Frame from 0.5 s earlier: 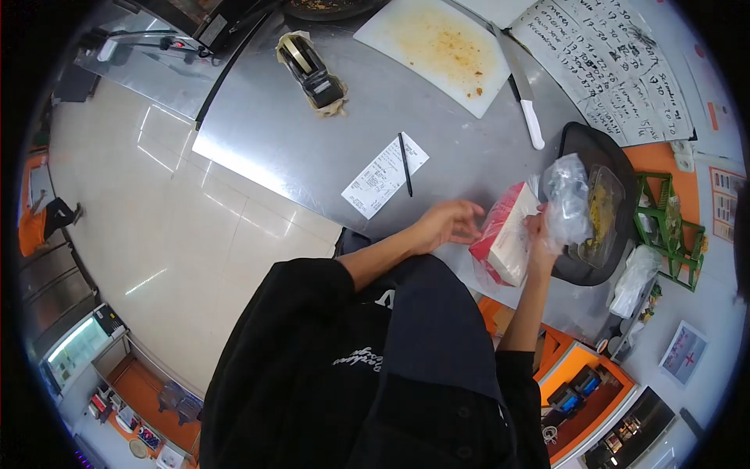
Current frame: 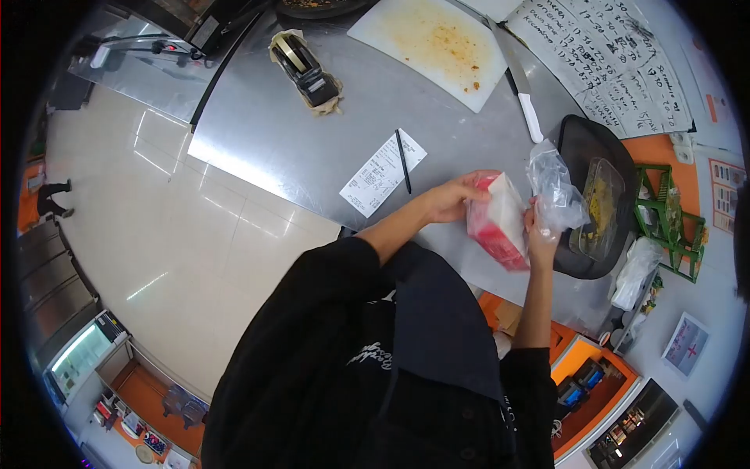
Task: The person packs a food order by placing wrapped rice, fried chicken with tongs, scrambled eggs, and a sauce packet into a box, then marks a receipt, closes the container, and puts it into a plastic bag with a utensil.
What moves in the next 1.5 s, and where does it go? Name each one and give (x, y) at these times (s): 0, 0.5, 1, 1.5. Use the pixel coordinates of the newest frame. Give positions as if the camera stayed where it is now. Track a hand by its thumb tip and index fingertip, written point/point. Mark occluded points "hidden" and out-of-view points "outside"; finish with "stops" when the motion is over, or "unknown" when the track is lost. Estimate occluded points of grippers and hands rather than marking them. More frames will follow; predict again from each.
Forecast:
red and white food box: (498, 222) (484, 255) (474, 216) (490, 208)
clear plastic bag: (533, 208) (515, 231) (489, 197) (472, 202)
left hand: (489, 201)/(503, 184) (499, 189)/(509, 182) (465, 221)/(464, 212) (478, 211)/(481, 196)
right hand: (537, 202)/(533, 201) (520, 226)/(513, 231) (489, 202)/(493, 181) (529, 210)/(539, 204)

